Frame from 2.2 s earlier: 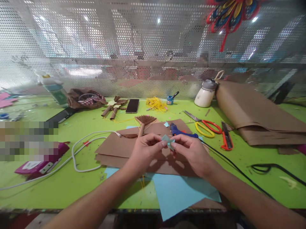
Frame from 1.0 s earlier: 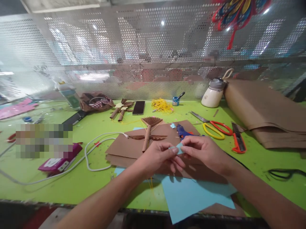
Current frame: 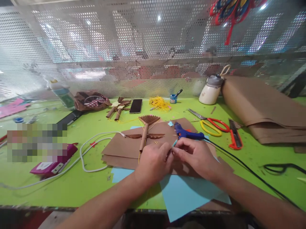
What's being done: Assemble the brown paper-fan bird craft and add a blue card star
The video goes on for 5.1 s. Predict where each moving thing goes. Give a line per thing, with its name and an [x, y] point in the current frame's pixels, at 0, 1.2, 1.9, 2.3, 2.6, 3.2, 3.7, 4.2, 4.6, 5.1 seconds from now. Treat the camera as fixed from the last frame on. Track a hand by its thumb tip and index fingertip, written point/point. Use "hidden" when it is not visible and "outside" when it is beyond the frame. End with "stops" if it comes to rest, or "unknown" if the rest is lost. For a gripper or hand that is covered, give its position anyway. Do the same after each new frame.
small blue card star: [175, 144] [176, 144] [175, 148] [173, 146] [172, 145] [173, 143] [175, 149] [174, 144] [177, 154] [143, 151]
left hand: [170, 152]/[168, 158] [170, 153]/[170, 158] [177, 145]/[175, 151] [174, 143]/[173, 148] [170, 142]/[171, 150] [170, 139]/[171, 145] [174, 142]/[175, 144] [166, 142]/[169, 144] [180, 156]/[174, 153] [147, 153]/[143, 152]
right hand: [173, 149]/[175, 155] [176, 146]/[180, 153] [177, 148]/[182, 153] [177, 146]/[181, 150] [178, 144]/[179, 146] [177, 145]/[179, 147] [177, 149]/[171, 139] [177, 145]/[178, 145] [178, 152]/[172, 142] [189, 128]/[186, 130]

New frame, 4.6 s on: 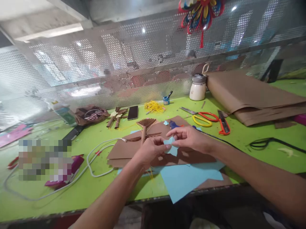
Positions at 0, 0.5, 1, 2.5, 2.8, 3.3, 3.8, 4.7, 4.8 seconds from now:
small blue card star: [171, 146] [142, 148] [146, 153] [154, 144] [151, 141] [156, 136] [167, 146] [166, 140] [164, 140]
brown paper-fan bird: [144, 135] [144, 135] [144, 135] [149, 131] [155, 129] [155, 117] [165, 124] [154, 117] [152, 118]
blue hot glue gun: [175, 125] [177, 129] [176, 129] [180, 122] [181, 122] [188, 112] [182, 108] [188, 111] [186, 112]
left hand: [173, 147]/[169, 146] [145, 149]/[143, 149] [149, 152]/[147, 151] [153, 145]/[153, 144] [152, 139]/[151, 142] [155, 134]/[154, 136] [166, 147]/[166, 146] [166, 138]/[165, 140] [163, 137]/[164, 140]
right hand: [172, 144]/[167, 137] [181, 123]/[179, 126] [185, 132]/[182, 131] [181, 130]/[178, 131] [182, 130]/[179, 130] [188, 118]/[181, 119] [175, 120]/[173, 115] [183, 121]/[176, 115] [183, 121]/[176, 117]

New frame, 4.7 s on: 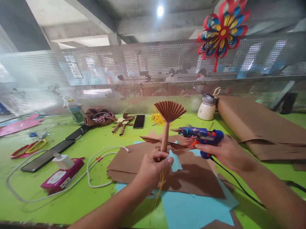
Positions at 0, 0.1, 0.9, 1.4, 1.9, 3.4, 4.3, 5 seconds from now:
small blue card star: [175, 162] [173, 161] [169, 165] [171, 167] stops
brown paper-fan bird: [165, 135] [163, 135] [160, 139] [162, 141] stops
blue hot glue gun: [202, 135] [199, 136] [188, 144] [189, 147] [189, 149] [190, 152] stops
left hand: [176, 160]/[174, 162] [173, 158]/[172, 161] [169, 161]/[170, 165] [171, 163]/[171, 165] [171, 163]/[172, 166] [172, 164]/[172, 168] stops
right hand: [196, 146]/[189, 137] [195, 146]/[188, 139] [185, 150]/[184, 154] [185, 153]/[185, 152] [185, 155]/[186, 158] [186, 157]/[185, 155] [190, 155]/[190, 156] [188, 156]/[189, 157]

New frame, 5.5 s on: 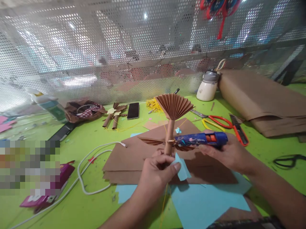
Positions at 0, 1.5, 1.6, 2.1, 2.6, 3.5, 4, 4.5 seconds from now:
small blue card star: [182, 168] [187, 178] [187, 177] [185, 175] [182, 171] [165, 152] [160, 148] [167, 154]
brown paper-fan bird: [170, 134] [177, 135] [177, 135] [176, 135] [173, 134] [150, 126] [143, 127] [151, 127]
blue hot glue gun: [202, 140] hidden [211, 140] [209, 139] [208, 141] [198, 132] [189, 126] [184, 139]
left hand: [183, 164]/[181, 167] [188, 175]/[185, 177] [188, 174]/[185, 176] [188, 171]/[185, 175] [185, 167]/[183, 173] [163, 150]/[162, 153] [161, 147]/[159, 148] [167, 153]/[167, 153]

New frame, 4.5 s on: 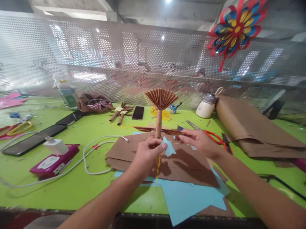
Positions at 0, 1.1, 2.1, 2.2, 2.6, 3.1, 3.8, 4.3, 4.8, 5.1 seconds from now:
small blue card star: [168, 147] [173, 149] [166, 137] [164, 138] [169, 141] [169, 145] [172, 141] stops
brown paper-fan bird: [159, 124] [162, 128] [170, 127] [169, 127] [165, 127] [167, 129] [173, 129] stops
left hand: [169, 146]/[168, 147] [169, 145]/[169, 149] [171, 160]/[176, 157] [171, 160]/[176, 157] [169, 148]/[172, 154] [171, 148]/[168, 157] [177, 156]/[178, 156] [177, 154]/[179, 160] stops
right hand: [182, 138]/[177, 138] [177, 146]/[179, 153] [168, 139]/[167, 139] [167, 140]/[166, 139] [173, 143]/[174, 145] [174, 144]/[173, 143] [176, 136]/[175, 139] [173, 133]/[173, 135] [173, 134]/[175, 137] [173, 134]/[175, 137]

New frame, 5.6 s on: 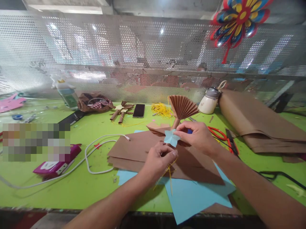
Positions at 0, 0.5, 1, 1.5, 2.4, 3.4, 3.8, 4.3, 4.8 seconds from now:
left hand: [179, 152]/[178, 160] [177, 149]/[177, 160] [173, 144]/[175, 161] [172, 148]/[174, 162] [172, 150]/[177, 162] [169, 150]/[172, 159] [170, 148]/[173, 158] [169, 148]/[167, 155] [168, 149]/[166, 155]
right hand: [174, 132]/[176, 135] [175, 132]/[177, 135] [176, 129]/[180, 133] [175, 141]/[174, 145] [176, 141]/[170, 141] [176, 150]/[171, 136] [177, 149]/[174, 136] [182, 133]/[180, 134] [178, 133]/[179, 137]

